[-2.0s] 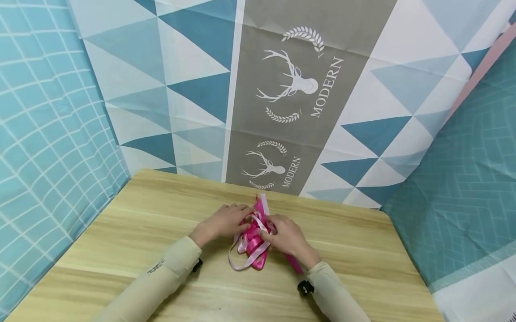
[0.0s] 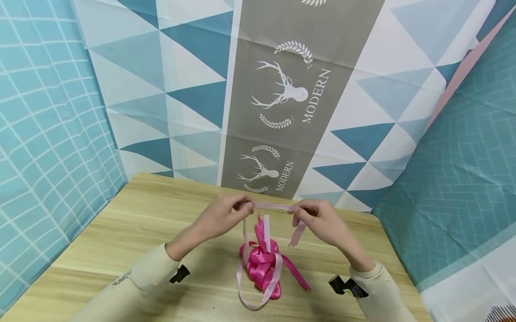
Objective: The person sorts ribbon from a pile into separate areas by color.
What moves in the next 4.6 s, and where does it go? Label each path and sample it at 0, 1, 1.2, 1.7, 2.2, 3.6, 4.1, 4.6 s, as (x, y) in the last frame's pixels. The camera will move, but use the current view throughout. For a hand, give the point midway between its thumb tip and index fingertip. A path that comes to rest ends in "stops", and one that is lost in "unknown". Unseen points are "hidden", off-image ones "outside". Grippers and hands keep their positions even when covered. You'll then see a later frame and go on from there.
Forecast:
pale pink ribbon: (270, 206) (259, 188) (260, 187) (261, 192) (261, 196) stops
left hand: (249, 209) (200, 178) (197, 177) (195, 184) (191, 191) (207, 192) (225, 217) (239, 229)
right hand: (286, 216) (313, 204) (315, 203) (318, 205) (316, 210) (319, 215) (289, 260) (272, 272)

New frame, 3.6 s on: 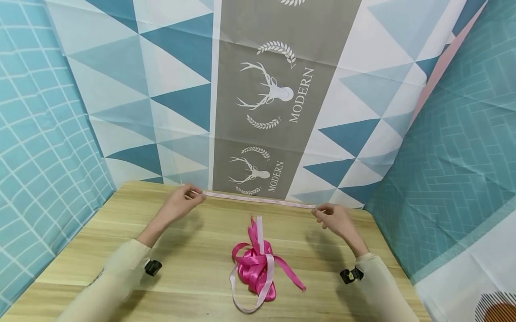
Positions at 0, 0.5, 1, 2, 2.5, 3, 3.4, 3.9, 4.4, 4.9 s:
pale lilac-pink ribbon: (265, 290) (265, 290) (267, 285) (279, 253) (272, 252) (273, 243) (269, 232) (263, 218) (265, 205) (259, 197)
left hand: (196, 196) (216, 220) (230, 232) (266, 241) (266, 243) (259, 244) (242, 227) (218, 205) (203, 196) (189, 189)
right hand: (310, 213) (281, 261) (265, 274) (276, 257) (274, 254) (276, 247) (283, 245) (299, 239) (318, 217) (323, 208)

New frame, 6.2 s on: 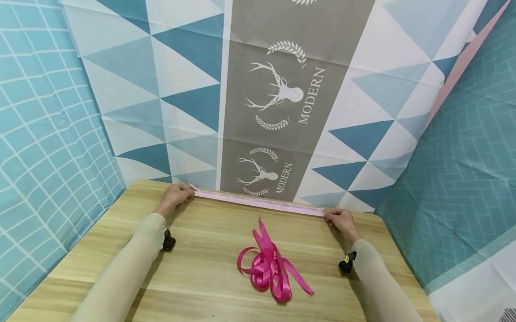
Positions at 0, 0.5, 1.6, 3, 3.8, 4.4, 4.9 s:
hot pink satin ribbon: hidden hidden (247, 251) (262, 251) (263, 251) (258, 238) (259, 231)
left hand: (183, 197) (180, 198) (206, 196) (212, 226) (185, 199) (230, 213) (249, 236)
right hand: (323, 217) (322, 218) (321, 215) (255, 263) (259, 260) (259, 249) (265, 240)

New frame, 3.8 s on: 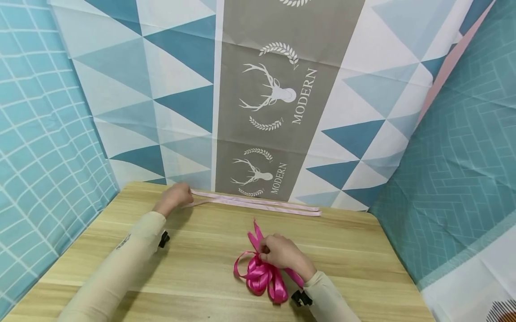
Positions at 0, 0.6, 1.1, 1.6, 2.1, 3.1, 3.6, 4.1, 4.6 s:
hot pink satin ribbon: (258, 251) (253, 239) (254, 231) (260, 213) (260, 203) (244, 208) (260, 213) (261, 215) (250, 228)
left hand: (180, 201) (225, 214) (244, 236) (228, 221) (211, 211) (177, 184) (177, 195) (166, 198) (162, 208)
right hand: (254, 261) (254, 249) (259, 240) (281, 226) (297, 214) (305, 240) (338, 241) (356, 239) (348, 236)

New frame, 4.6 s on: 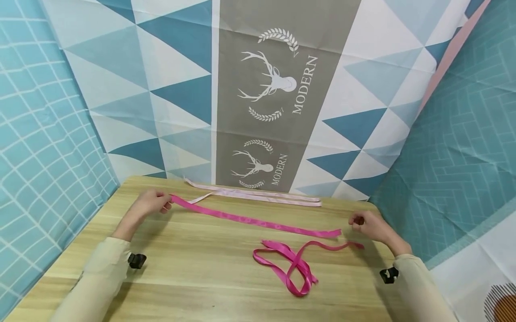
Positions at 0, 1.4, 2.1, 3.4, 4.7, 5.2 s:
right hand: (350, 227) (356, 224) (363, 227) (333, 235) (304, 246) (301, 249)

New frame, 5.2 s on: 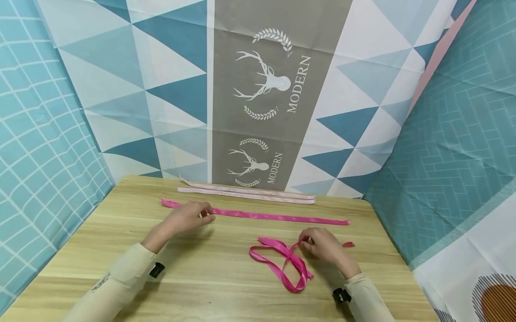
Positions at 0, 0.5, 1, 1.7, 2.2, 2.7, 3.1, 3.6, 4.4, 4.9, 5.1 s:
hot pink satin ribbon: (288, 259) (285, 250) (282, 224) (259, 215) (251, 202) (246, 206) (244, 206) (242, 214) (241, 221) stops
left hand: (208, 219) (247, 229) (273, 241) (221, 218) (188, 205) (175, 202) (166, 200) (158, 206) (152, 215) (146, 205) (146, 197)
right hand: (295, 246) (287, 232) (287, 219) (300, 220) (306, 219) (306, 220) (308, 220) (315, 226) (316, 230) (322, 221) (317, 218)

